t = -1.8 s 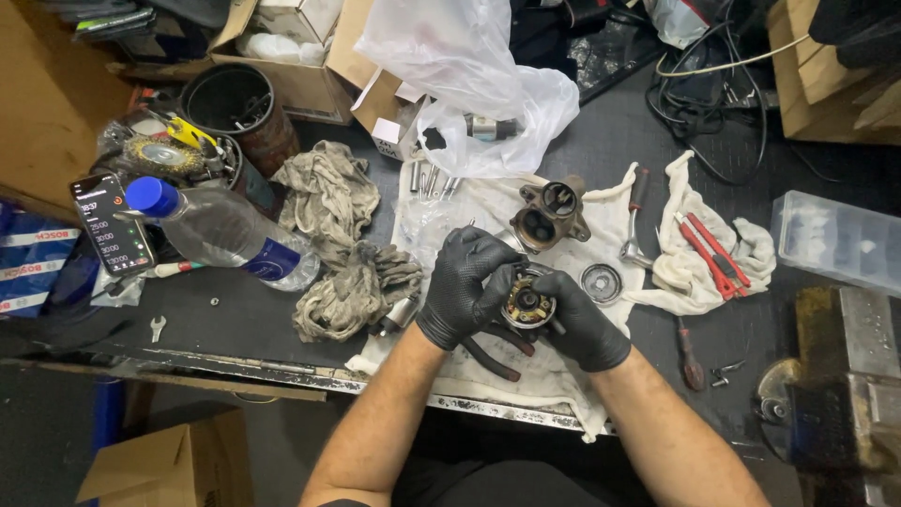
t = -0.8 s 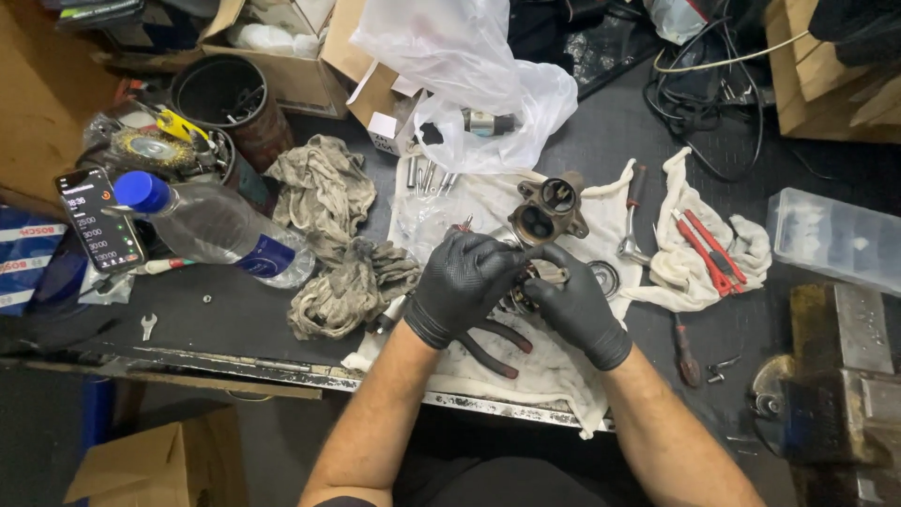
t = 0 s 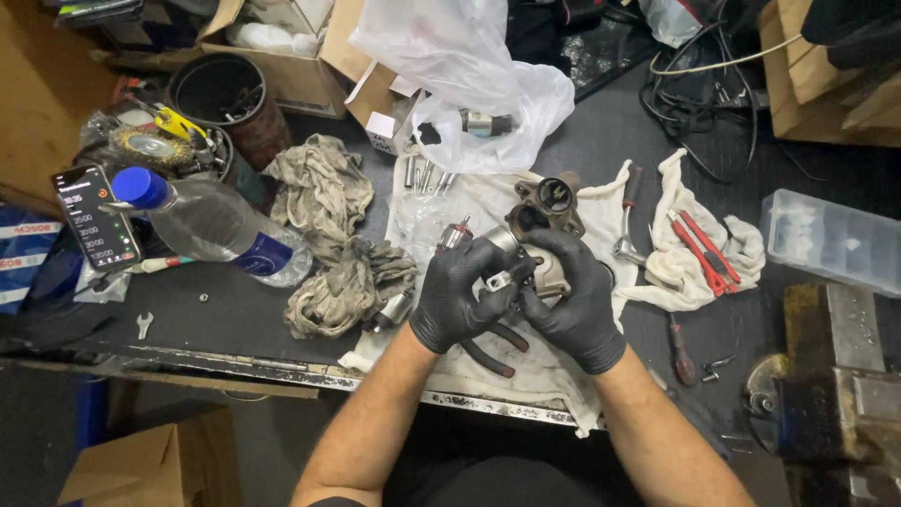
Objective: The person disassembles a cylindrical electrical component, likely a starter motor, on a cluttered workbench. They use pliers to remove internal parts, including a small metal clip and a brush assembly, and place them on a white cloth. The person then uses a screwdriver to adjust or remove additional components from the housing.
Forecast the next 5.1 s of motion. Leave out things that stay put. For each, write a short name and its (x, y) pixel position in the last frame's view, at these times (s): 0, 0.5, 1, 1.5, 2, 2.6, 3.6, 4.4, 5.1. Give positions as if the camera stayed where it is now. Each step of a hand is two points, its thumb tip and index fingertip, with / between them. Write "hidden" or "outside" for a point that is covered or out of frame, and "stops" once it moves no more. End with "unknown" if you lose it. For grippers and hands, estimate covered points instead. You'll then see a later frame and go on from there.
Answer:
gray metal motor end cap: (546, 276) (546, 272) (544, 274) (538, 275) (537, 272) (534, 278) (530, 276) (529, 289) (525, 288)
left hand: (512, 282)/(512, 266) (533, 266)/(528, 247) (523, 267)/(526, 261) (517, 266)/(519, 265) (519, 265)/(521, 268) (516, 279)/(519, 279) (535, 270)/(530, 287) (528, 284)/(520, 311) (509, 254)/(508, 285)
right hand: (517, 274)/(529, 231) (510, 274)/(534, 230) (510, 276)/(535, 239) (503, 279)/(530, 239) (503, 275)/(528, 242) (518, 285)/(532, 245) (523, 279)/(519, 246) (495, 284)/(509, 254) (486, 299)/(511, 254)

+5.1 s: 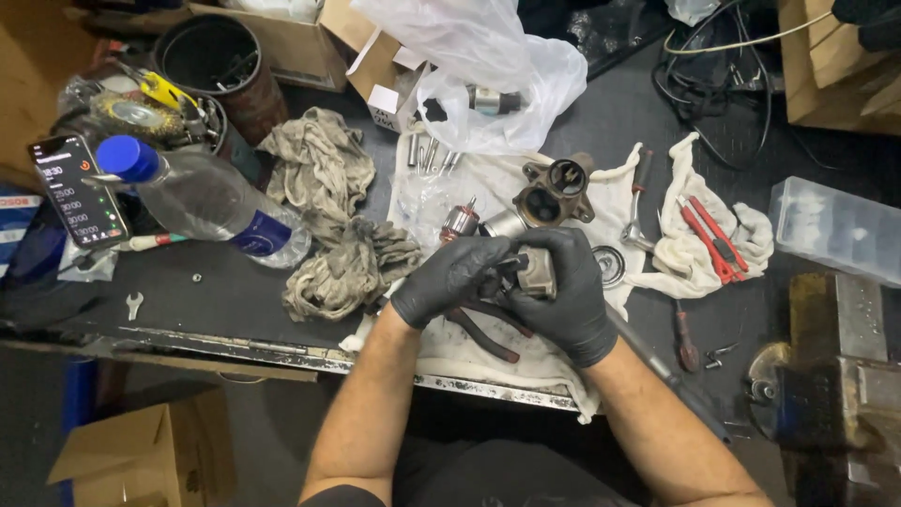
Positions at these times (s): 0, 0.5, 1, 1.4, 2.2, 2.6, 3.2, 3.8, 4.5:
brush holder with gray plate and cable lug: (512, 268) hidden hidden hidden (518, 267) (520, 270) hidden hidden (538, 273)
left hand: (524, 236)/(521, 269) (533, 267)/(522, 291) (530, 249)/(531, 269) (535, 250)/(541, 272) (501, 227)/(513, 243) (501, 265)/(510, 247) (523, 270)/(520, 272) (518, 260)/(521, 254) (577, 314)/(531, 235)
right hand: (495, 282)/(523, 236) (503, 275)/(517, 244) (502, 282)/(523, 233) (501, 272)/(518, 233) (508, 273)/(522, 233) (508, 273)/(521, 237) (501, 292)/(508, 256) (501, 283)/(500, 255) (554, 229)/(506, 216)

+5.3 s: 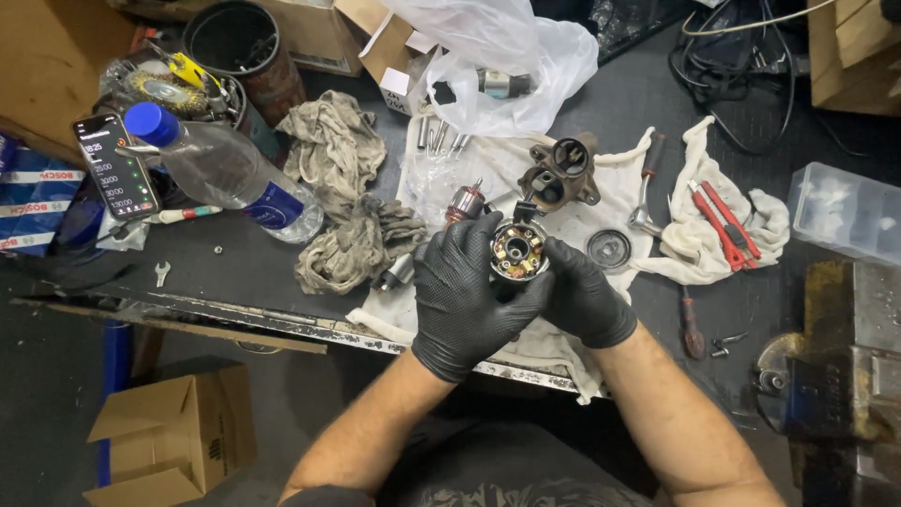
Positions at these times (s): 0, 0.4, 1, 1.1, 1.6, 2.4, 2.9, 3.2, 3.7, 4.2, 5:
gray metal motor end cap: (518, 258) (513, 259) (515, 261) (516, 267) (516, 272) (530, 281) (509, 272) stops
brush holder with gray plate and cable lug: (517, 251) (512, 252) (513, 251) (514, 256) (515, 261) (530, 283) (511, 279) (508, 268) (508, 266) (508, 270) (505, 274)
left hand: (551, 272)/(503, 210) (544, 276)/(501, 217) (524, 261)/(502, 210) (484, 232)/(498, 218) (504, 212)/(504, 209) (520, 275)/(517, 236) (507, 269)/(499, 255) (494, 266)/(487, 255) (507, 264)/(497, 256) (504, 266)/(498, 247) (502, 259)/(496, 252)
right hand: (542, 232)/(499, 229) (536, 230)/(492, 232) (549, 216)/(490, 248) (549, 230)/(480, 252) (548, 233)/(481, 260) (524, 280)/(499, 230) (516, 270)/(497, 241) (501, 281)/(493, 245) (503, 273)/(499, 256) (501, 275)/(495, 258) (504, 257)/(495, 258)

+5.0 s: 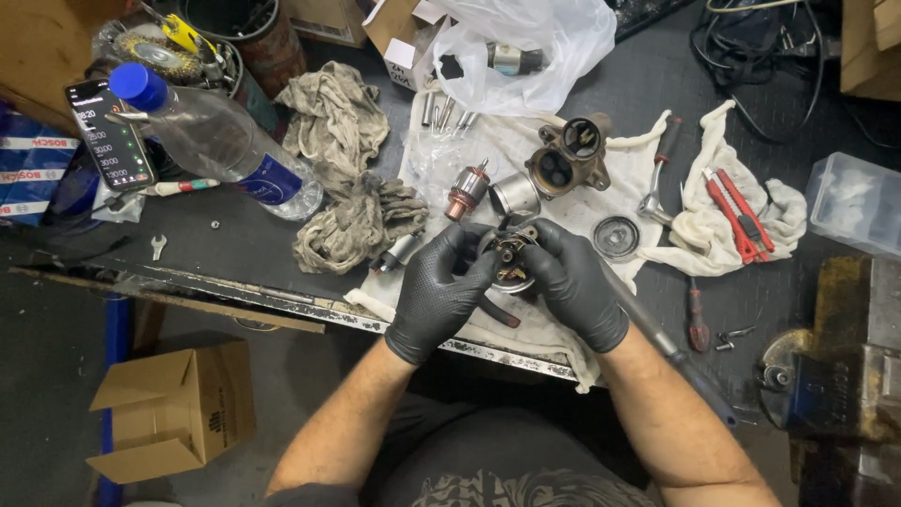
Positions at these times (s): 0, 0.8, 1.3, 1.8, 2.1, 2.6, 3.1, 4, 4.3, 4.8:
gray metal motor end cap: (508, 261) (504, 258) (508, 257) (504, 254) (504, 253) (503, 253) (500, 247) stops
brush holder with gray plate and cable lug: (508, 261) (502, 258) (503, 257) (501, 255) (501, 253) (500, 254) (491, 245) (478, 250) (473, 249) (470, 252)
left hand: (506, 245)/(500, 237) (507, 252)/(505, 231) (497, 252)/(494, 229) (497, 253)/(493, 228) (498, 249)/(493, 226) (496, 247)/(494, 223) (496, 261)/(478, 229) (494, 251)/(489, 232) (487, 248)/(480, 232) (482, 250)/(479, 234)
right hand: (508, 243)/(499, 244) (502, 255)/(500, 260) (503, 253)/(499, 257) (496, 250)/(491, 254) (498, 249)/(492, 253) (499, 255)/(495, 254) (500, 249)/(497, 231) (490, 262)/(527, 227) (487, 265)/(521, 224) (488, 267)/(509, 204)

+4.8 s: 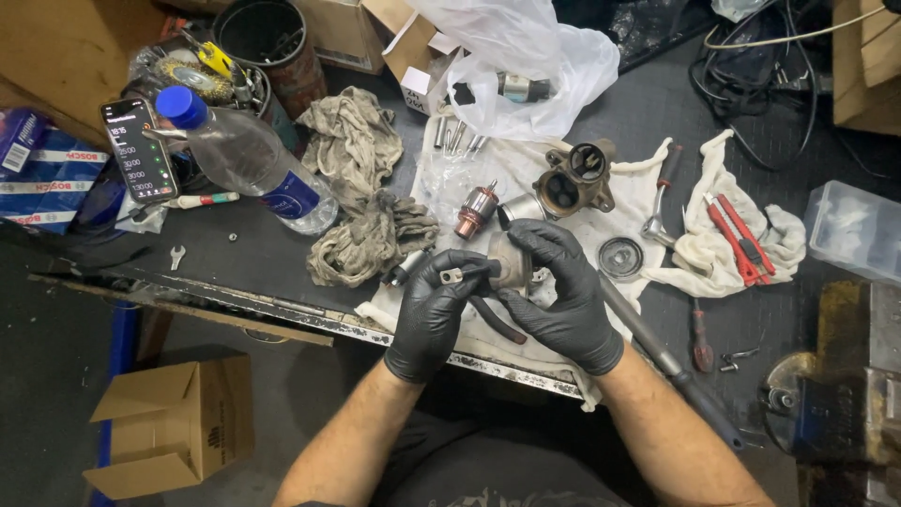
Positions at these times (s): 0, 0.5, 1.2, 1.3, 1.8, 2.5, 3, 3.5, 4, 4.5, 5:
gray metal motor end cap: (510, 261) (560, 236) (544, 267) (548, 267) (566, 269) (566, 269) (566, 269) (581, 274) (594, 267) stops
brush holder with gray plate and cable lug: (477, 270) (447, 250) (459, 283) (467, 286) (497, 299) (504, 310) (497, 321) hidden hidden hidden (482, 315)
round brush holder with brass brush boxes: hidden (527, 261) (527, 261) (527, 261) (527, 261) (527, 261) (527, 261) (527, 261) (546, 284) (571, 340) (571, 356)
left hand: (489, 268)/(486, 254) (431, 256)/(439, 252) (429, 272)/(435, 265) (442, 274)/(447, 267) (477, 284)/(480, 267) (485, 312)/(487, 295) (484, 318)/(484, 311) (515, 298)/(492, 265) (532, 276)/(521, 283) (556, 382)/(554, 331) (549, 366)/(548, 349)
right hand: (495, 285)/(515, 226) (542, 258)/(573, 205) (538, 290)/(543, 258) (538, 291)/(545, 261) (478, 321)/(485, 264) (486, 326)/(486, 286) (494, 339)/(501, 299) (569, 295)/(607, 233) (524, 315)/(536, 252) (525, 344)/(538, 293) (560, 374)/(567, 350)

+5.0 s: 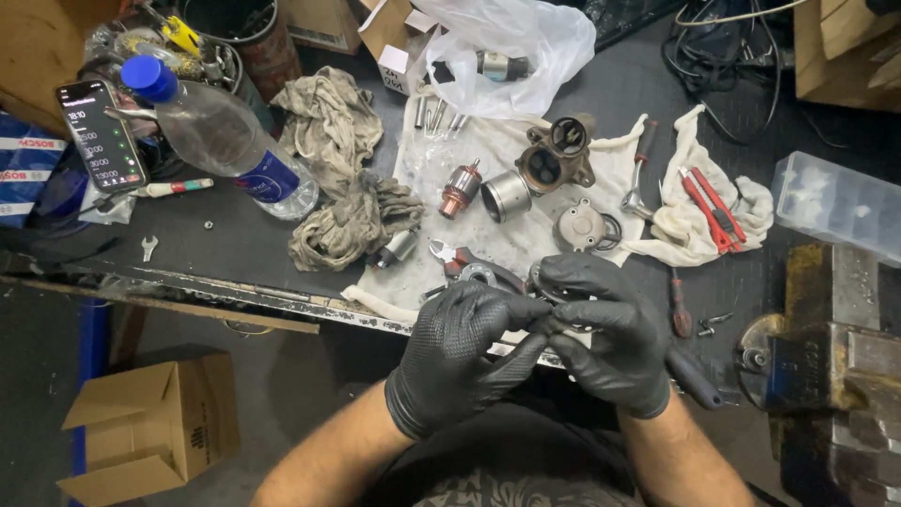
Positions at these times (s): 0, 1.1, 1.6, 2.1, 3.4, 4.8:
round brush holder with brass brush boxes: (566, 315) (594, 319) (594, 335) (585, 304) (579, 307) (556, 309)
left hand: (545, 328)/(543, 310) (537, 361)/(550, 328) (541, 362)/(543, 322) (546, 326)/(532, 276) (556, 321)/(550, 278) (505, 309)/(482, 305)
right hand: (555, 335)/(562, 311) (584, 376)/(618, 317) (570, 358)/(607, 334) (555, 322)/(567, 266) (582, 317)/(572, 297) (544, 304)/(529, 280)

